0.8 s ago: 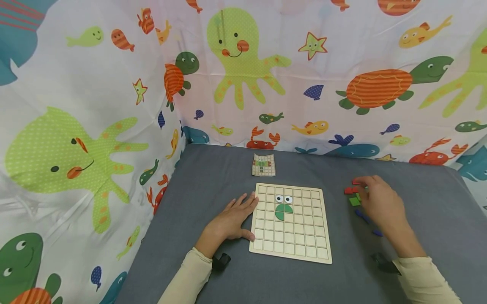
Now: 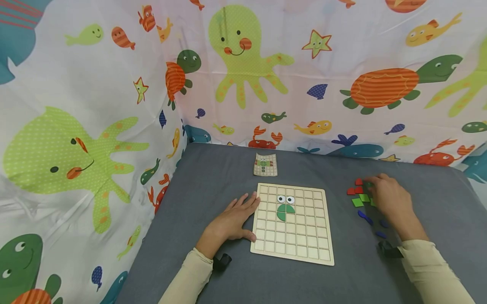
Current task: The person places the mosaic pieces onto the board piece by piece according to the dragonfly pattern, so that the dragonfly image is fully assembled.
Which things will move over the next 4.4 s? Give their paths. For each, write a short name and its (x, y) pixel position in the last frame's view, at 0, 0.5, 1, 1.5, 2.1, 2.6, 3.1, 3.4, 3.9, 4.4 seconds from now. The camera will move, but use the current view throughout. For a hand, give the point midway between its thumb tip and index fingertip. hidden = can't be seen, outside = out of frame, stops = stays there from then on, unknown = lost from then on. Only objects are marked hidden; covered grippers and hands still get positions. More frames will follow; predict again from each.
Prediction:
dark green quarter-circle tile: (368, 184) (368, 185) (336, 197) (301, 214) (289, 218) stops
right hand: (367, 187) (367, 186) (336, 196) (305, 214) (294, 216) (295, 216) (295, 216) (294, 217) (291, 217) (285, 220)

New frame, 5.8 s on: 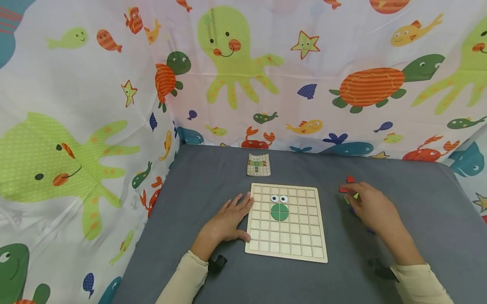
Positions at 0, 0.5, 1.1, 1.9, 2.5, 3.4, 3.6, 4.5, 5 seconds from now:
light green square tile: (348, 200) (348, 200) (347, 198) (297, 194) (268, 205) stops
right hand: (343, 194) (348, 200) (346, 201) (299, 195) (269, 205) (266, 206) (266, 206) (311, 186) (342, 187)

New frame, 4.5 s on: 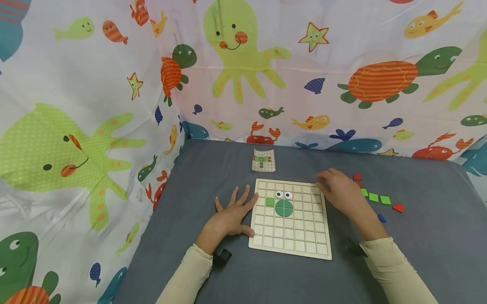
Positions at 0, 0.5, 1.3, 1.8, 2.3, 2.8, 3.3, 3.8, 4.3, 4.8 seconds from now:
red quarter-circle tile: (349, 186) (349, 186) (346, 186) (332, 184) (284, 192) (263, 199) stops
right hand: (317, 183) (349, 184) (346, 187) (332, 186) (285, 195) (264, 201) (261, 202) (264, 200) (286, 194) (320, 188)

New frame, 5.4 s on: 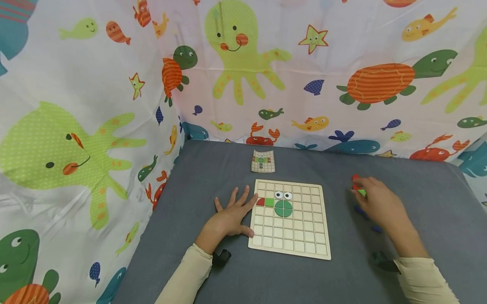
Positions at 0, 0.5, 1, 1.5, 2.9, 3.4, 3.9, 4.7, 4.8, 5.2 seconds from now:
light green square tile: (362, 193) (362, 193) (361, 193) (359, 195) (285, 204) (272, 209) (268, 210) stops
right hand: (353, 188) (359, 194) (358, 194) (358, 193) (285, 205) (271, 210) (270, 210) stops

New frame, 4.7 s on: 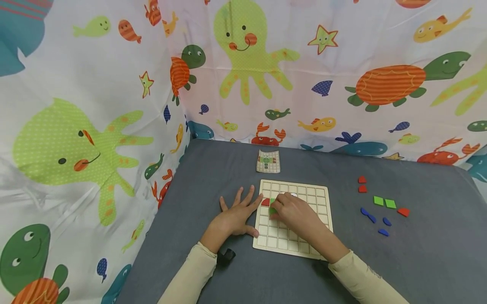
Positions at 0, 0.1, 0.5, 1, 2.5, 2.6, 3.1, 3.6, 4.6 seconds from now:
right hand: (274, 212) (274, 213) (274, 214) (286, 212) (360, 188) stops

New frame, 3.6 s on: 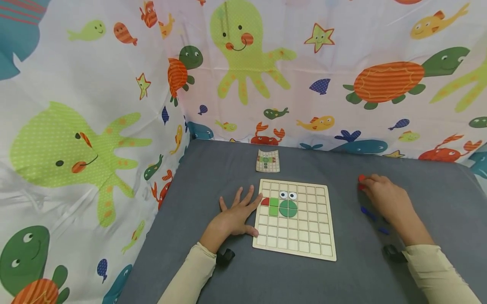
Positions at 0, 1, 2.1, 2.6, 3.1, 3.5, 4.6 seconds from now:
red quarter-circle tile: (361, 187) (358, 188) (345, 193) (346, 192) (305, 196) (277, 203) (263, 211)
right hand: (362, 188) (362, 189) (346, 192) (345, 193) (306, 198) (277, 205) (265, 210)

